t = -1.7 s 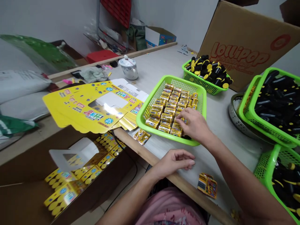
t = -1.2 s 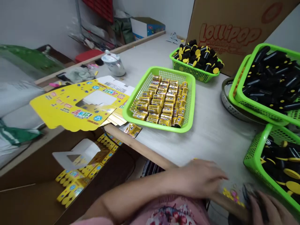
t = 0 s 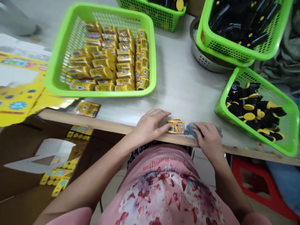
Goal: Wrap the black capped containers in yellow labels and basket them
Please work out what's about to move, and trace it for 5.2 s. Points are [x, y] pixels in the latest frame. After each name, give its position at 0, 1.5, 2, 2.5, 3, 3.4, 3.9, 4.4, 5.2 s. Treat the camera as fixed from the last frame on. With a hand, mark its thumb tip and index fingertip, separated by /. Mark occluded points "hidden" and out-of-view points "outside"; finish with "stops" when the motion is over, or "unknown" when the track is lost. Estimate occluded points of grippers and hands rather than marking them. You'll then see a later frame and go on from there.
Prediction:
black container with yellow cap: hidden hidden hidden [205, 115] [201, 117] [195, 121] [187, 117] [182, 110] [180, 115]
yellow printed label sleeve: [176, 126] [179, 120] [184, 116] [183, 123] [182, 124] [182, 125] [177, 121] [174, 116] [177, 118]
small blue-grey rag: [193, 130] [229, 137] stops
left hand: [171, 123]/[171, 116] [182, 121]/[180, 123] [185, 119]/[182, 119] [185, 128]/[184, 126] [184, 130]/[183, 129] [185, 129]/[184, 127] [184, 123]/[182, 120] [182, 116]/[179, 114] [184, 119]/[180, 115]
right hand: [195, 128]/[193, 124] [186, 123]/[182, 116] [247, 103]/[255, 104] [212, 117]/[207, 109] [205, 116]/[199, 110] [199, 120]/[192, 115] [191, 119]/[186, 112] [184, 116]/[183, 106] [182, 115]/[181, 109]

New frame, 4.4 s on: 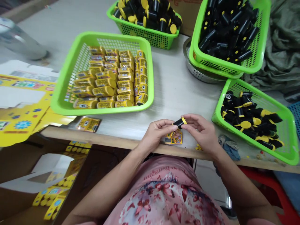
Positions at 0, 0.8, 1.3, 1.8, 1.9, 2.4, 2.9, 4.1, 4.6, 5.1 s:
black container with yellow cap: [180, 122] [178, 126] [178, 125] [174, 125] [175, 126] [175, 129] [174, 124] [90, 60] [95, 64] hidden
yellow printed label sleeve: [172, 128] [175, 129] [178, 126] [173, 127] [175, 128] [174, 130] [173, 126] [90, 62] [95, 65] hidden
left hand: [179, 128]/[177, 126] [182, 131]/[178, 127] [178, 123]/[180, 124] [176, 125]/[174, 120] [179, 129]/[177, 122] [181, 130]/[177, 126] [178, 128]/[177, 122] [147, 136]/[160, 129] [148, 132]/[159, 128] [147, 131]/[157, 127]
right hand: [182, 128]/[180, 118] [180, 127]/[179, 120] [176, 131]/[181, 112] [175, 134]/[178, 118] [177, 133]/[180, 117] [177, 135]/[178, 120] [177, 135]/[178, 120] [90, 67]/[91, 65] [93, 66]/[90, 66] [97, 69]/[80, 70]

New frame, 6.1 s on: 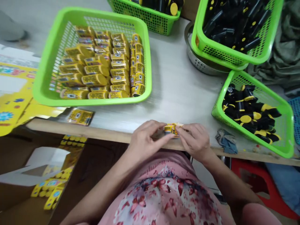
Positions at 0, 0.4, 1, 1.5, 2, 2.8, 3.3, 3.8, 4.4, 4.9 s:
black container with yellow cap: hidden hidden [243, 95] [190, 123] [180, 124] [176, 118] [168, 113] [172, 121] stops
yellow printed label sleeve: [171, 129] [177, 125] [175, 124] [177, 127] [172, 125] [171, 122] [167, 116] [171, 122] stops
left hand: [169, 132]/[167, 127] [179, 124]/[175, 126] [177, 126]/[174, 125] [178, 129]/[176, 126] [178, 126]/[176, 122] [176, 121]/[176, 120] [176, 117]/[168, 112] [173, 118]/[176, 120] [177, 121]/[173, 115] [178, 122]/[172, 117]
right hand: [179, 132]/[174, 130] [231, 105]/[229, 101] [229, 95]/[232, 93] [192, 126]/[184, 117] [185, 124]/[172, 119] [181, 123]/[175, 114] [168, 125]/[177, 103] [172, 127]/[178, 107] [170, 127]/[173, 111] [172, 127]/[168, 115]

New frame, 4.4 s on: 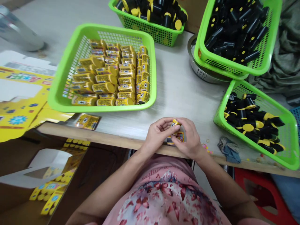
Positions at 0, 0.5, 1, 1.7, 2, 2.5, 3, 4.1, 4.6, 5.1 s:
black container with yellow cap: [175, 126] [175, 128] [176, 127] [180, 127] [177, 127] [172, 126] [121, 69] hidden hidden hidden
yellow printed label sleeve: [175, 128] [175, 129] [175, 128] [180, 127] [176, 128] [173, 127] [121, 70] hidden hidden hidden
left hand: [181, 128]/[177, 122] [182, 129]/[176, 124] [182, 132]/[176, 120] [179, 139]/[178, 119] [177, 128]/[178, 124] [173, 131]/[174, 122] [152, 135]/[159, 126] [155, 128]/[157, 123] [224, 150]/[225, 148] [200, 128]/[197, 128]
right hand: [174, 133]/[178, 119] [175, 133]/[172, 122] [175, 133]/[177, 121] [174, 133]/[179, 121] [173, 134]/[176, 121] [182, 134]/[168, 126] [121, 70]/[123, 63] [182, 139]/[174, 134] [231, 149]/[227, 143] [204, 148]/[202, 140]

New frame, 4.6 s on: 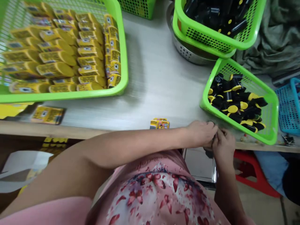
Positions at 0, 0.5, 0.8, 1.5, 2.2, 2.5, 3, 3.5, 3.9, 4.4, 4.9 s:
black container with yellow cap: hidden hidden hidden [237, 92] [172, 113] [172, 114] [165, 114] [161, 114] [159, 114] [152, 115] [153, 116]
yellow printed label sleeve: [160, 125] [160, 125] [157, 128] [158, 120] [160, 123] [161, 123] [158, 120] [153, 118] [152, 119] [153, 118] [157, 118]
left hand: [208, 134]/[210, 132] [181, 113]/[178, 114] [150, 123]/[150, 121] [164, 122]/[161, 120] [160, 126]/[161, 122] [160, 126]/[160, 122] [161, 124]/[161, 119] [158, 120]/[156, 114] [161, 123]/[155, 114] [156, 117]/[156, 113] [149, 110]/[160, 115]
right hand: [216, 133]/[212, 128] [188, 134]/[185, 127] [166, 131]/[158, 125] [229, 91]/[231, 86] [178, 117]/[172, 107] [178, 116]/[171, 107] [171, 117]/[165, 108] [167, 117]/[160, 109] [164, 116]/[158, 108] [159, 121]/[154, 102] [153, 123]/[152, 102]

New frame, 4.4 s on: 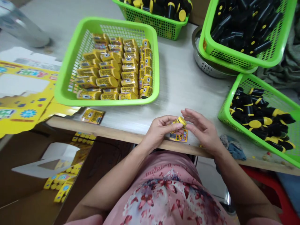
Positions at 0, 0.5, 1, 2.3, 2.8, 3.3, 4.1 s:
black container with yellow cap: [180, 122] [180, 123] [178, 126] [92, 44] hidden hidden hidden
yellow printed label sleeve: [176, 125] [180, 125] [177, 127] [86, 43] hidden hidden hidden
yellow printed label sleeve: hidden hidden hidden hidden [176, 133] [176, 133] [180, 122]
left hand: [184, 125]/[181, 120] [179, 118]/[185, 123] [182, 123]/[181, 124] [150, 125]/[162, 121] [149, 120]/[156, 118] [169, 125]/[168, 125] [183, 126]/[179, 127]
right hand: [185, 129]/[182, 111] [178, 130]/[183, 112] [178, 133]/[181, 115] [90, 49]/[94, 48] [134, 75]/[137, 77] [186, 137]/[179, 132] [246, 102]/[250, 99]

